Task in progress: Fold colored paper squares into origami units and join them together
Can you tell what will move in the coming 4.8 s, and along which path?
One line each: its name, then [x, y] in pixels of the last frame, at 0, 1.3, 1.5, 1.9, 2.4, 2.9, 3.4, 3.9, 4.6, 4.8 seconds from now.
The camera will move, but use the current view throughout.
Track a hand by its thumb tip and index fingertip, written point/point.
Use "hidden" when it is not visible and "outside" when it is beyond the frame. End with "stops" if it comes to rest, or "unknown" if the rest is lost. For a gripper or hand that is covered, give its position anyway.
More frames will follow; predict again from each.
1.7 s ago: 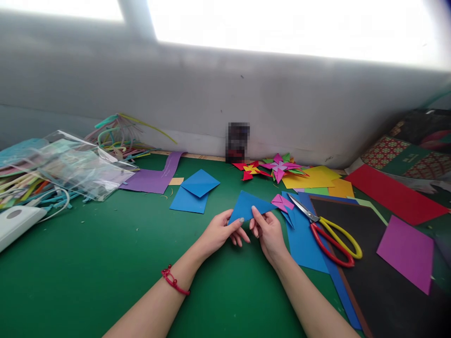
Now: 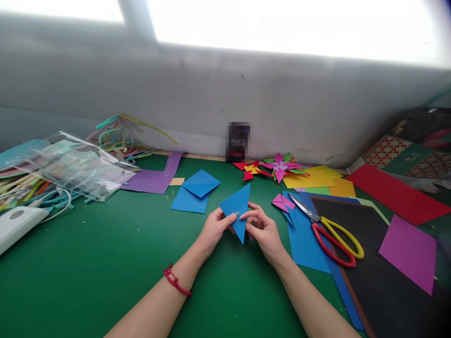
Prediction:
left hand: [238, 214]/[238, 214] [239, 217]/[239, 207] [239, 214]/[242, 206] [235, 211]/[246, 205] [237, 213]/[243, 215] [235, 210]/[233, 206] [232, 208]/[235, 201] [233, 211]/[235, 210] [232, 209]/[236, 201] [234, 211]/[238, 203]
right hand: [245, 225]/[242, 219] [249, 216]/[249, 217] [252, 213]/[250, 211] [261, 207]/[253, 204] [250, 214]/[250, 206] [248, 216]/[252, 201] [247, 218]/[248, 201] [238, 226]/[236, 216] [239, 226]/[234, 219] [238, 226]/[237, 221]

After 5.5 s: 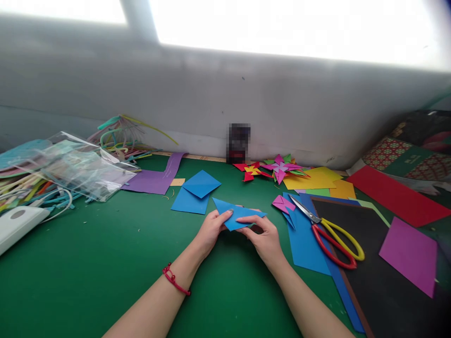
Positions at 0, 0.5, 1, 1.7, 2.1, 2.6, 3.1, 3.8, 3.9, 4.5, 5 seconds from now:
left hand: [234, 210]/[241, 207] [238, 213]/[244, 208] [240, 215]/[244, 210] [240, 216]/[241, 212] [240, 215]/[241, 214] [238, 213]/[239, 213] [239, 214]/[243, 215] [244, 218]/[245, 216] [246, 220]/[246, 219] [243, 219]/[247, 233] [241, 214]/[246, 235]
right hand: [240, 227]/[240, 222] [247, 219]/[249, 225] [246, 218]/[248, 224] [246, 218]/[249, 226] [246, 217]/[245, 223] [248, 215]/[252, 208] [247, 217]/[249, 215] [250, 214]/[252, 215] [251, 214]/[252, 215] [250, 216]/[251, 220] [249, 216]/[252, 220]

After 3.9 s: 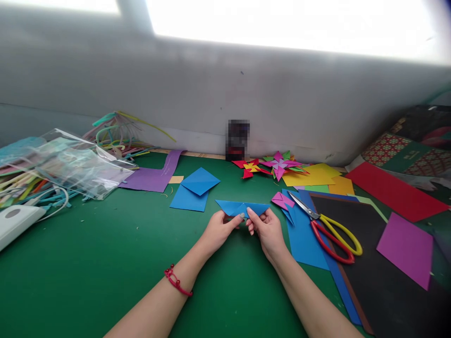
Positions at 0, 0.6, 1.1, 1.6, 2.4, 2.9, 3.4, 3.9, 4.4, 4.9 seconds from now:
blue folded paper: [243, 208] [243, 210] [243, 210] [241, 211] [241, 210] [242, 210] [243, 212] [247, 218] [245, 217] [242, 213]
left hand: [245, 216]/[246, 216] [242, 215]/[247, 229] [240, 211]/[245, 232] [243, 216]/[243, 234] [240, 212]/[240, 240] [241, 212]/[242, 243] [241, 213]/[245, 244] [244, 218]/[246, 247] [244, 218]/[246, 246] [239, 212]/[243, 242]
right hand: [250, 211]/[252, 211] [249, 212]/[251, 217] [248, 213]/[252, 217] [248, 213]/[251, 218] [245, 215]/[244, 235] [249, 213]/[244, 237] [249, 213]/[245, 228] [252, 210]/[252, 221] [248, 214]/[250, 219] [248, 213]/[247, 223]

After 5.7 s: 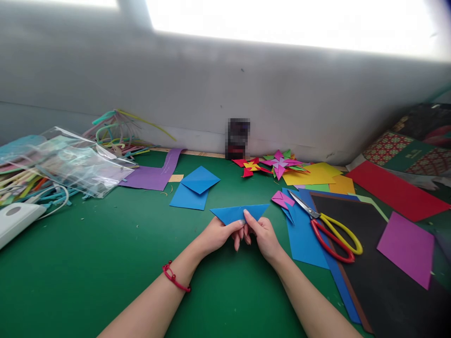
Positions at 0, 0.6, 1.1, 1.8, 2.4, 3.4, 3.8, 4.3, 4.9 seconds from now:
left hand: [244, 221]/[245, 239] [244, 222]/[242, 241] [244, 218]/[245, 242] [244, 217]/[243, 246] [243, 217]/[242, 248] [244, 218]/[242, 244] [239, 211]/[241, 243] [232, 206]/[242, 242] [222, 198]/[239, 216]
right hand: [246, 213]/[247, 240] [244, 215]/[249, 244] [247, 214]/[250, 238] [248, 213]/[249, 238] [247, 214]/[250, 239] [249, 212]/[250, 238] [249, 212]/[247, 236] [252, 209]/[246, 229] [258, 209]/[264, 235]

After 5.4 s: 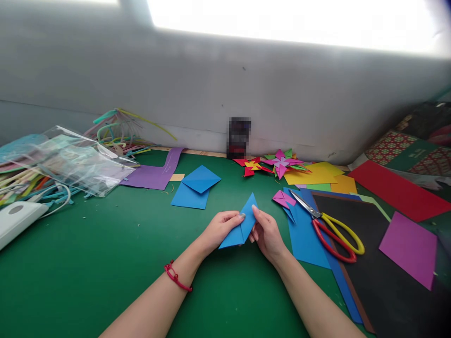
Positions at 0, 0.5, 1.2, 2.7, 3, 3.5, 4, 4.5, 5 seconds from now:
blue folded paper: [242, 226] [243, 221] [238, 212] [245, 218] [245, 217] [239, 210] [241, 207] [243, 208] [246, 215]
left hand: [246, 216]/[249, 229] [242, 213]/[248, 231] [231, 203]/[236, 218] [236, 208]/[237, 215] [237, 208]/[238, 215] [231, 204]/[232, 207] [228, 203]/[233, 202] [231, 206]/[236, 198] [236, 211]/[242, 206]
right hand: [254, 209]/[255, 228] [249, 213]/[250, 226] [250, 215]/[246, 199] [255, 211]/[258, 220] [255, 209]/[257, 219] [253, 211]/[251, 213] [255, 207]/[252, 208] [258, 206]/[256, 208] [265, 204]/[255, 203]

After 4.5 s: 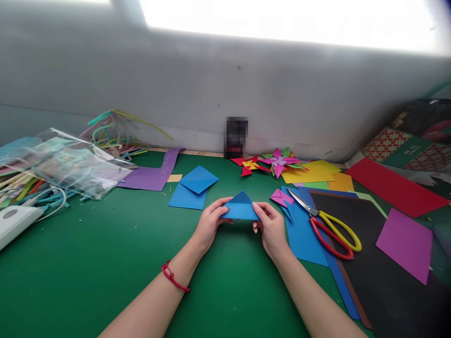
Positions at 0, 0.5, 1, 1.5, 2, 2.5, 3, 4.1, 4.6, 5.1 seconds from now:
blue folded paper: [241, 207] [244, 215] [244, 213] [244, 220] [235, 223] [234, 228] [235, 230] [238, 227] [235, 230] [245, 248]
left hand: [229, 206]/[234, 198] [234, 211]/[240, 206] [237, 211]/[238, 205] [240, 215]/[237, 214] [234, 208]/[232, 218] [233, 208]/[232, 220] [235, 210]/[243, 224] [239, 216]/[248, 227] [236, 211]/[229, 219] [234, 281]/[252, 259]
right hand: [256, 205]/[254, 207] [262, 203]/[253, 203] [256, 206]/[253, 202] [253, 207]/[251, 213] [246, 215]/[247, 219] [238, 225]/[243, 231] [237, 228]/[241, 233] [246, 218]/[244, 216] [255, 210]/[256, 194] [262, 239]/[256, 235]

